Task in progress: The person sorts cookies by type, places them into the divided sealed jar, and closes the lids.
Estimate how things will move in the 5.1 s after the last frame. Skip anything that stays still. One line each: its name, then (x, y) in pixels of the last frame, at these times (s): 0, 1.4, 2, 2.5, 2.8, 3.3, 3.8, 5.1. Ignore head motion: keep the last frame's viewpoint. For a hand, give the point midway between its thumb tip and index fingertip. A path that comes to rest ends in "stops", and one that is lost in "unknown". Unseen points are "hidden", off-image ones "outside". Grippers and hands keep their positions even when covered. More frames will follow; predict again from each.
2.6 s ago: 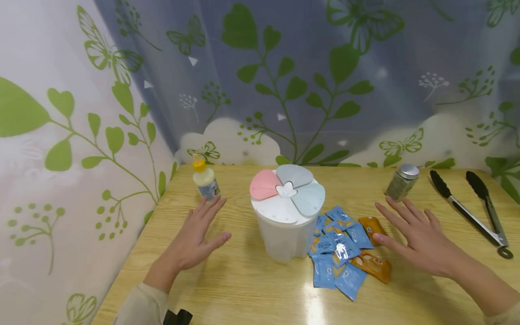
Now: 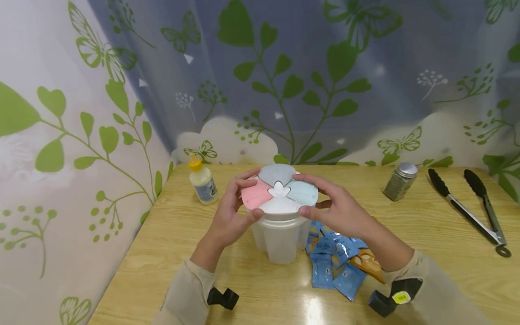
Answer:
orange cookie packet: (371, 230) (371, 230) (371, 230) (371, 230) (371, 230) (374, 229) (375, 217) (365, 214)
right hand: (294, 191) (326, 198) (348, 212) (365, 217) (366, 224) (364, 220) (365, 206) (359, 203)

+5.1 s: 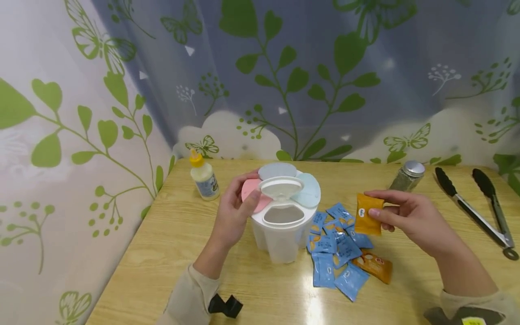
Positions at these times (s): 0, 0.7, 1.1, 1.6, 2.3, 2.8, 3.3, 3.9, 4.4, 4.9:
orange cookie packet: (370, 214) (336, 266) (336, 266) (336, 266) (336, 267) (334, 266) (338, 263) (327, 249) (318, 224) (293, 195)
right hand: (364, 202) (342, 208) (338, 216) (338, 237) (330, 258) (326, 262) (328, 249) (325, 235) (318, 205) (300, 184)

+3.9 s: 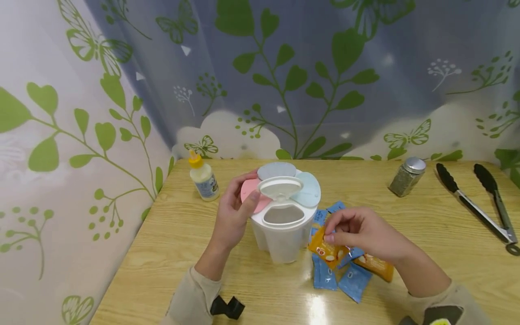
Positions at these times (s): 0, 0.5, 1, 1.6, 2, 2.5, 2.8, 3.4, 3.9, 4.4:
orange cookie packet: (328, 248) (319, 224) (292, 195) (284, 213) hidden hidden hidden hidden hidden hidden
right hand: (326, 234) (318, 205) (299, 184) (299, 202) (313, 204) (341, 229) (350, 242) (363, 251) (370, 255) (369, 252)

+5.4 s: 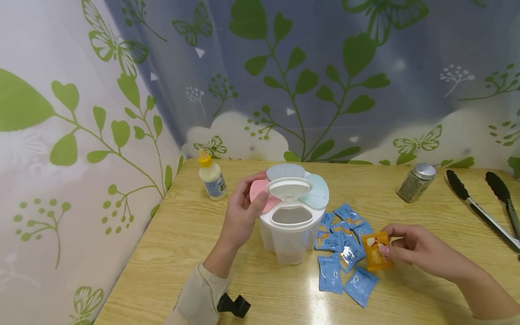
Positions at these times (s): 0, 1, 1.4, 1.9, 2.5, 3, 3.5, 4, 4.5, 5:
orange cookie packet: (378, 251) (329, 212) (301, 194) (300, 204) hidden hidden hidden hidden hidden hidden
left hand: (266, 183) (266, 184) (266, 184) (266, 183) (266, 182) (267, 185) (275, 193) (275, 195) (264, 186) (272, 191)
right hand: (375, 243) (332, 206) (308, 194) (306, 203) (311, 192) (314, 191) (308, 193) (309, 193) (317, 188) (310, 199)

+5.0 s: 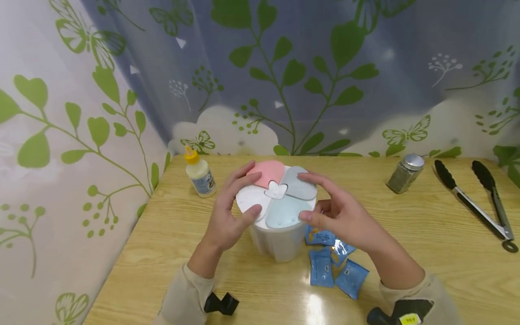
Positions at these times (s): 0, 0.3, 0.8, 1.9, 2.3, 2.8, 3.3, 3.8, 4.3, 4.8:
right hand: (299, 194) (301, 192) (300, 198) (305, 187) (325, 181) (335, 192) (335, 195) (334, 201) (333, 203) (338, 192)

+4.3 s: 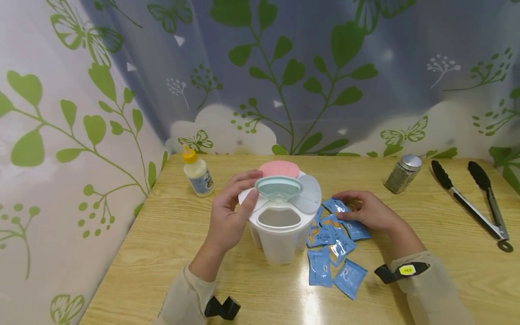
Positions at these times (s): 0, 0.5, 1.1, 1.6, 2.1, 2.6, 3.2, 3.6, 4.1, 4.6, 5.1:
blue cookie packet: (336, 208) (340, 200) (341, 196) (341, 195) (344, 195) (327, 196) (298, 198) hidden hidden hidden hidden
right hand: (331, 203) (337, 192) (337, 186) (341, 184) (346, 184) (334, 186) (313, 195) (308, 204) (327, 200) (340, 195) (339, 195)

